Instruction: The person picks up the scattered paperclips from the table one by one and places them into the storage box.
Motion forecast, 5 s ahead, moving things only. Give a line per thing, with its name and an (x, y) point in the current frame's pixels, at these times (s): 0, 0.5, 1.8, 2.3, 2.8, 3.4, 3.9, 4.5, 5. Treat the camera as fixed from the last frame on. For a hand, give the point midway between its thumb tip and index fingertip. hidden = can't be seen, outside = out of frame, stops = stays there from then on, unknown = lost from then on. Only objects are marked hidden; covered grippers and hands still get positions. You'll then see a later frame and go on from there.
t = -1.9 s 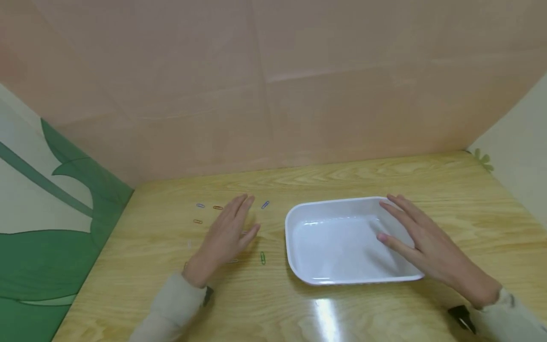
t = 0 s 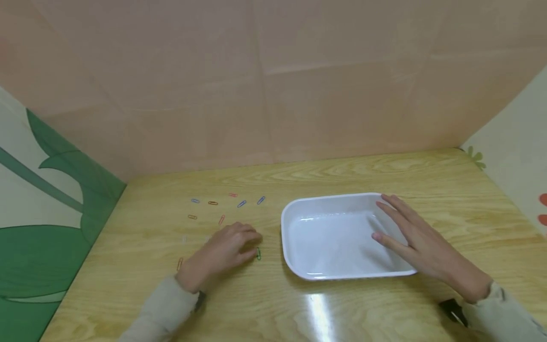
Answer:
green paperclip: (258, 254) (258, 254) (260, 253) (259, 253) (260, 235) (273, 227) (285, 226) (300, 230) (309, 230)
left hand: (270, 247) (270, 255) (268, 256) (268, 255) (270, 238) (285, 228) (297, 228) (311, 231) (320, 231)

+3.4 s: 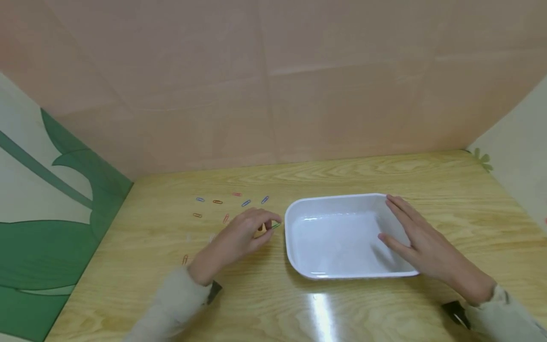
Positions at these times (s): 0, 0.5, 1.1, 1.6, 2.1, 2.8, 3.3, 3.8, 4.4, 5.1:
green paperclip: (275, 225) (288, 225) (303, 228) (311, 228) (319, 233) (325, 240) (325, 246) (321, 250) stops
left hand: (287, 226) (299, 226) (313, 230) (322, 231) (330, 235) (334, 240) (331, 244) (327, 246) (335, 238) (322, 224)

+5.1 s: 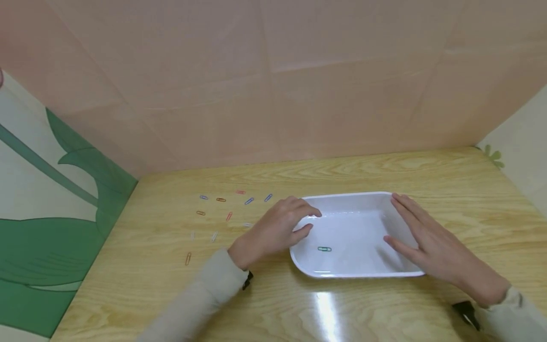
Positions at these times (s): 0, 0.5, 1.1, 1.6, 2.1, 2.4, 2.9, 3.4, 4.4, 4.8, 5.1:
left hand: (326, 222) (305, 216) (288, 219) (279, 223) (268, 226) (263, 228) stops

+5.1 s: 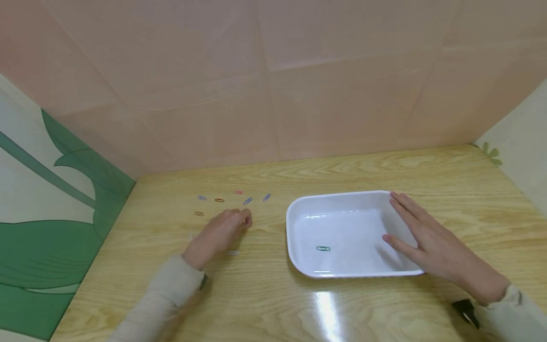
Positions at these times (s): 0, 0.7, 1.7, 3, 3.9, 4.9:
white paperclip: (247, 223) (251, 220) (285, 217) (325, 229) (331, 238) (330, 241)
left hand: (259, 227) (264, 225) (298, 219) (338, 232) (338, 235) (321, 226)

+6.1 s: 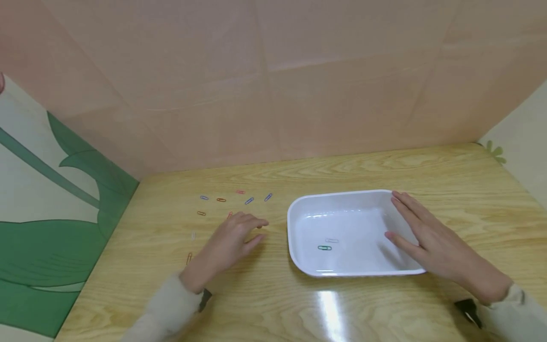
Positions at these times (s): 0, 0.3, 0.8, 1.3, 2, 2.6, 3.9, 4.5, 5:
white paperclip: (235, 252) (235, 252) (235, 252) (235, 252) (235, 252) (236, 252) (241, 247) (251, 235) (262, 228)
left hand: (276, 232) (267, 233) (259, 240) (250, 246) (245, 255) (244, 256) (252, 249) (262, 237) (272, 230)

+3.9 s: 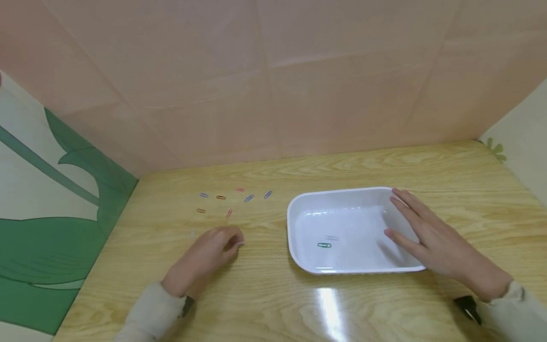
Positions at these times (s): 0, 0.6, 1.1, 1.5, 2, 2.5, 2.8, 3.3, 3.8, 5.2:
white paperclip: (240, 245) (251, 233) (262, 226) (272, 222) (291, 218) (309, 218) (318, 221) (329, 222) (332, 224) (331, 230)
left hand: (252, 247) (262, 235) (272, 227) (283, 223) (302, 220) (317, 220) (325, 221) (336, 222) (341, 225) (337, 227)

